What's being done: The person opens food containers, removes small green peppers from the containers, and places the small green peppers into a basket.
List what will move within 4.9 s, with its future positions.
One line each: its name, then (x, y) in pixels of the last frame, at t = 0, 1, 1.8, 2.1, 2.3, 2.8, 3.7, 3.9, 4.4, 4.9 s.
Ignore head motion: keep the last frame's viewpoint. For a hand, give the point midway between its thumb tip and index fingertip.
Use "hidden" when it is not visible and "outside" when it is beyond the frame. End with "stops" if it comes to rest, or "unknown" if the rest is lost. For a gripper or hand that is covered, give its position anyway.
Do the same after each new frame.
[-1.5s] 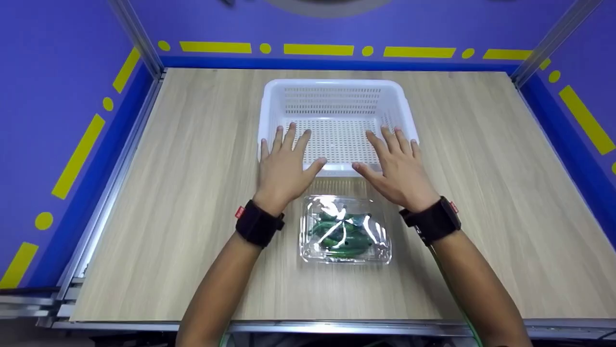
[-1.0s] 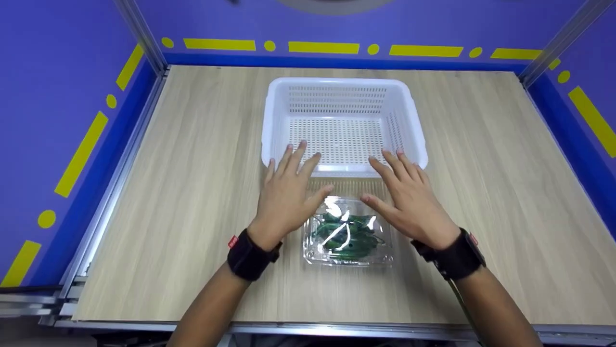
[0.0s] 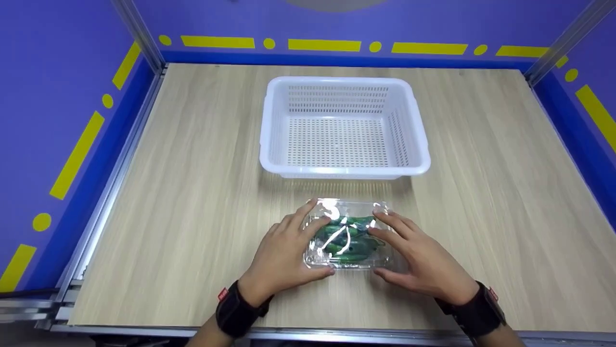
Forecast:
left hand: (335, 248) (338, 248) (341, 246) (341, 246) (341, 246) (341, 248) (359, 246) (356, 245) (351, 241) (332, 242)

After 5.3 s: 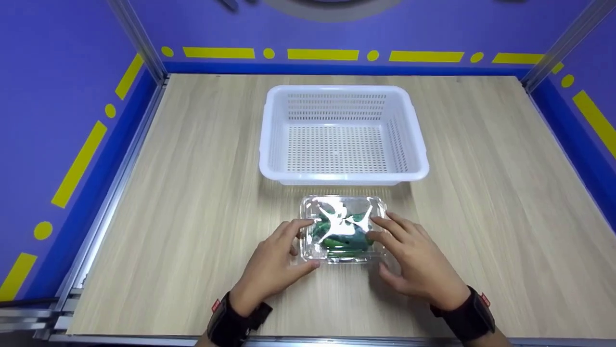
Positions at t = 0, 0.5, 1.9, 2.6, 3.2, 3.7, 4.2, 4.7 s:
left hand: (320, 246) (322, 246) (320, 247) (323, 250) (324, 249) (326, 245) (325, 236) (328, 223)
right hand: (374, 251) (343, 252) (334, 248) (335, 249) (331, 249) (334, 250) (330, 245) (340, 251)

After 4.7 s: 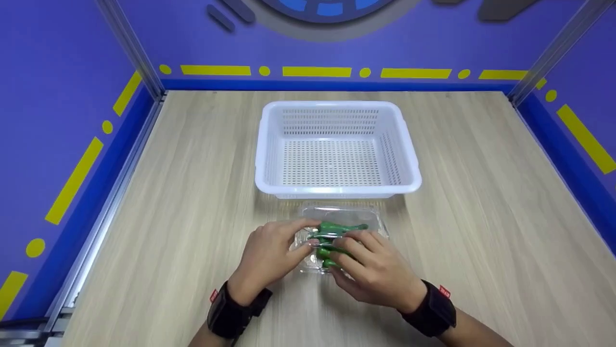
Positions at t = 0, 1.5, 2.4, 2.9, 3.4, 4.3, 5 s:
clear plastic clamshell container: (342, 241) (346, 251) (333, 263) (329, 258) stops
left hand: (323, 237) (322, 275) (311, 252) (311, 249) (313, 249) (315, 249) (316, 226)
right hand: (335, 264) (391, 208) (437, 246) (438, 260) (428, 268) (413, 265) (355, 254)

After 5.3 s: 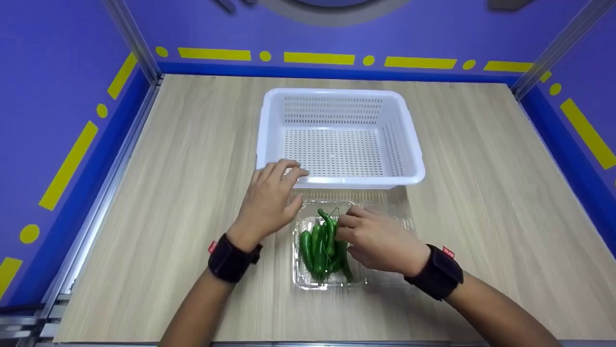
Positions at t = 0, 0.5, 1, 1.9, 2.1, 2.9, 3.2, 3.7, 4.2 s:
long-stemmed small green pepper: (338, 248) (338, 248) (334, 246) (345, 223) (343, 207) (357, 147) (359, 131) (361, 117) (361, 112)
right hand: (348, 246) (344, 245) (342, 248) (353, 224) (354, 207) (361, 153) (361, 139) (361, 125) (360, 119)

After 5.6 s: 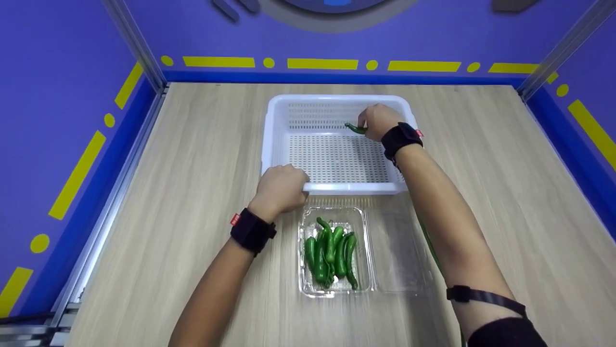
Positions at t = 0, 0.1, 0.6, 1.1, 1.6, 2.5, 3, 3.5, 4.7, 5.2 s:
right hand: (369, 135) (369, 135) (367, 137) (371, 138) (371, 136) (372, 135) (371, 134) (369, 134) (356, 144) (353, 154)

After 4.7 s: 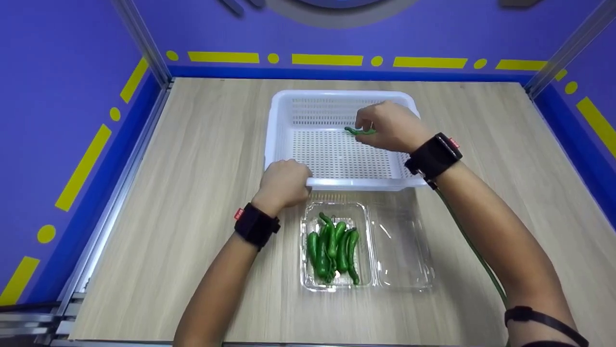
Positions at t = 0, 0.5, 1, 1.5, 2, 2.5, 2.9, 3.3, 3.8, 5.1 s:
right hand: (360, 139) (357, 150) (349, 169) (345, 184) (339, 209) (337, 234) (335, 239) (336, 239) (334, 239) (338, 235)

